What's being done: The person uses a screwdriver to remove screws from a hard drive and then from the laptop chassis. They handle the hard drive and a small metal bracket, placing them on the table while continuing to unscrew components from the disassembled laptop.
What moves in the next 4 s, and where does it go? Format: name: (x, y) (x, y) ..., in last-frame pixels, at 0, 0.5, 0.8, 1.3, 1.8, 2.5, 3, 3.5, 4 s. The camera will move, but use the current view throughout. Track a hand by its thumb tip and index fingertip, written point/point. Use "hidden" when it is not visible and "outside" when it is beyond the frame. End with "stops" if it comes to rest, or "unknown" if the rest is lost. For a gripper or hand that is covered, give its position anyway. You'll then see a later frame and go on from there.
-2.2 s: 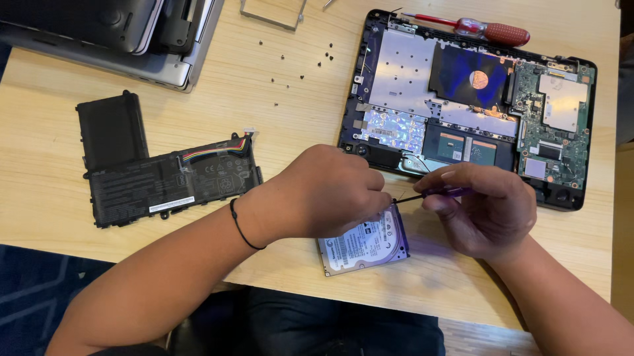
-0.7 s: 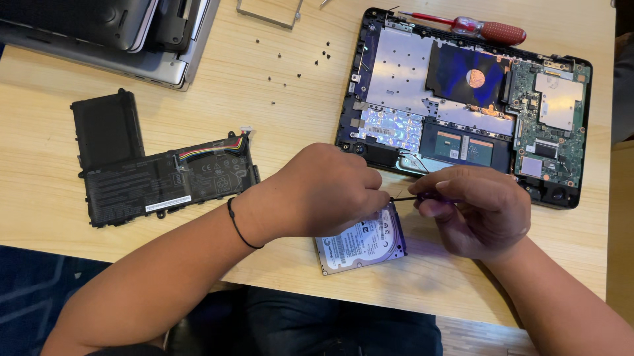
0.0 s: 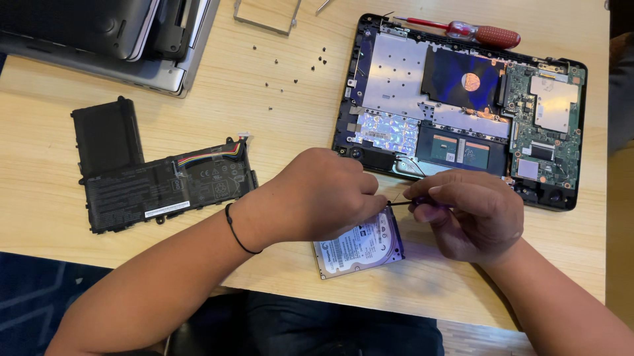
purple-handled precision screwdriver: (425, 201) (424, 201) (424, 200) (425, 200) (439, 186) (454, 180) (448, 185) (432, 191) (419, 205)
left hand: (368, 199)/(358, 205) (368, 202)/(359, 204) (368, 201)/(359, 205) (374, 211)/(356, 208) (379, 198)/(366, 202) (385, 199)/(382, 200) (387, 197)/(386, 194) (380, 200)/(379, 198) (372, 205)/(363, 205)
right hand: (424, 203)/(440, 195) (423, 204)/(438, 194) (424, 203)/(437, 193) (422, 203)/(441, 193) (441, 192)/(462, 171) (434, 182)/(451, 165) (444, 185)/(466, 165) (428, 192)/(442, 173) (438, 202)/(417, 208)

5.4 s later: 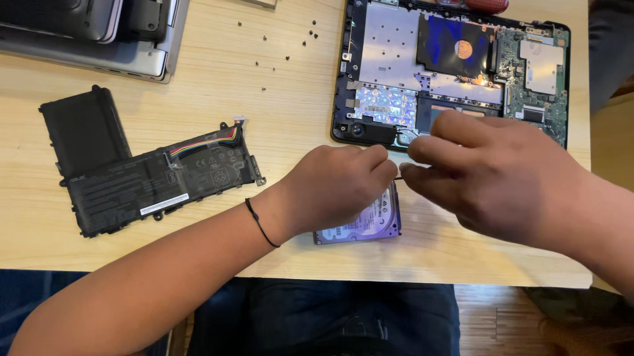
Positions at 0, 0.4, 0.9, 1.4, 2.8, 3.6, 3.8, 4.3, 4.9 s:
purple-handled precision screwdriver: (408, 177) (429, 175) (435, 176) (448, 168) (482, 134) (472, 146) (467, 160) (454, 168) (446, 171)
silver hard drive with white label: (357, 213) (357, 213) (359, 212) (361, 210) (375, 197) (373, 199) (372, 198) (370, 201) (366, 205)
left hand: (366, 171)/(372, 180) (365, 168)/(371, 183) (364, 169)/(372, 184) (366, 171)/(374, 185) (376, 154)/(382, 177) (378, 155)/(377, 181) (377, 154)/(376, 183) (370, 160)/(371, 180) (366, 165)/(373, 181)
right hand: (424, 173)/(415, 171) (444, 172)/(441, 182) (447, 175)/(442, 179) (487, 166)/(455, 160) (487, 134)/(484, 126) (476, 151)/(476, 136) (470, 161)/(471, 150) (459, 169)/(455, 163) (447, 173)/(446, 170)

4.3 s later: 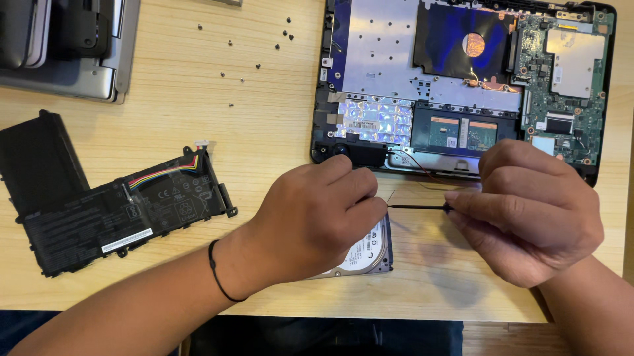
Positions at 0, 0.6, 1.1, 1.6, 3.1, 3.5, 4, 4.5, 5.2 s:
purple-handled precision screwdriver: (450, 207) (439, 212) (434, 216) (435, 217) (413, 212) (421, 214) (408, 211) hidden hidden
left hand: (350, 192)/(351, 217) (347, 195)/(355, 215) (346, 195)/(352, 218) (335, 197)/(351, 215) (365, 197)/(353, 209) (371, 202)/(359, 208) (373, 202)/(362, 206) (369, 218)/(363, 204) (365, 273)/(370, 199)
right hand: (455, 210)/(452, 200) (440, 216)/(440, 209) (435, 220)/(437, 210) (436, 218)/(441, 212) (460, 215)/(441, 224) (423, 237)/(446, 218) (420, 217)/(461, 226) (449, 243)/(407, 231) (453, 221)/(422, 219)

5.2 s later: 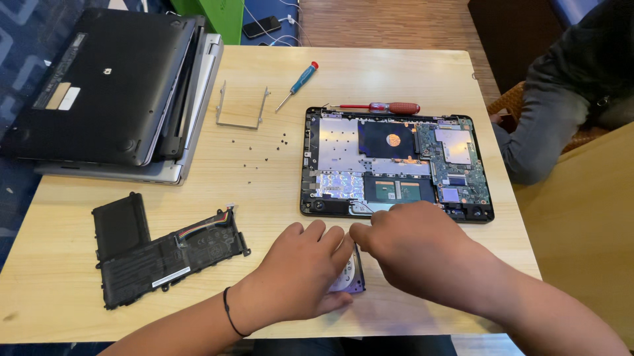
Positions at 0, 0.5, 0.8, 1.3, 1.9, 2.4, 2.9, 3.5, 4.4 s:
silver hard drive with white label: (337, 272) (342, 260) (345, 258) (338, 260) stops
left hand: (348, 299)/(346, 240) (355, 289)/(355, 226) (350, 289)/(352, 223) (339, 294)/(347, 231) (343, 289)/(345, 233) (345, 288)/(350, 233) (346, 290)/(352, 232) (345, 286)/(354, 229) (345, 277)/(358, 228)
right hand: (399, 247)/(379, 247) (398, 228)/(373, 220) (407, 224)/(378, 229) (384, 227)/(385, 235) (400, 227)/(378, 229) (405, 227)/(375, 219) (370, 219)/(393, 226) (395, 221)/(382, 227) (376, 217)/(392, 224)

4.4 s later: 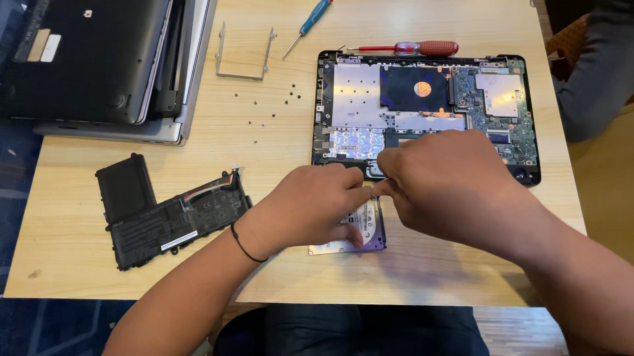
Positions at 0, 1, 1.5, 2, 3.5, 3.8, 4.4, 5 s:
purple-handled precision screwdriver: hidden (387, 184) (405, 180) (443, 195) (435, 190) (435, 189) (523, 127) (509, 77)
left hand: (360, 242)/(375, 190) (360, 242)/(350, 204) (360, 243)/(360, 200) (367, 220)/(358, 200) (349, 189)/(347, 196) (351, 195)/(376, 181) (390, 188)/(384, 189) (372, 186)/(392, 190)
right hand: (396, 179)/(415, 187) (412, 180)/(404, 187) (435, 172)/(442, 186) (451, 195)/(448, 196) (444, 190)/(442, 199) (444, 189)/(440, 193) (512, 114)/(504, 117) (511, 65)/(509, 78)

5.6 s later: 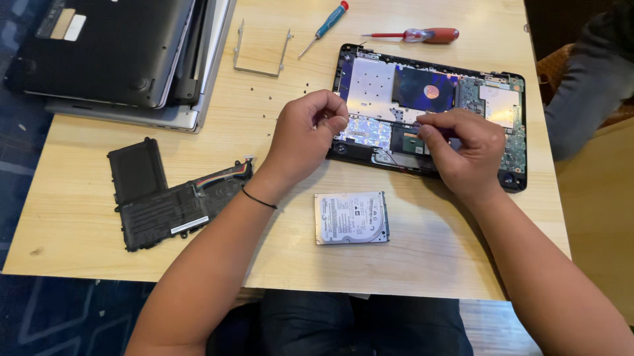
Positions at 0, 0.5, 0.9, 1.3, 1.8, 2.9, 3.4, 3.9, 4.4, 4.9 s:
purple-handled precision screwdriver: (418, 125) (410, 140) stops
left hand: (343, 118)/(347, 121) (360, 115)/(359, 116) (364, 113)/(361, 112) stops
right hand: (421, 123)/(421, 117) (413, 146)/(411, 131) stops

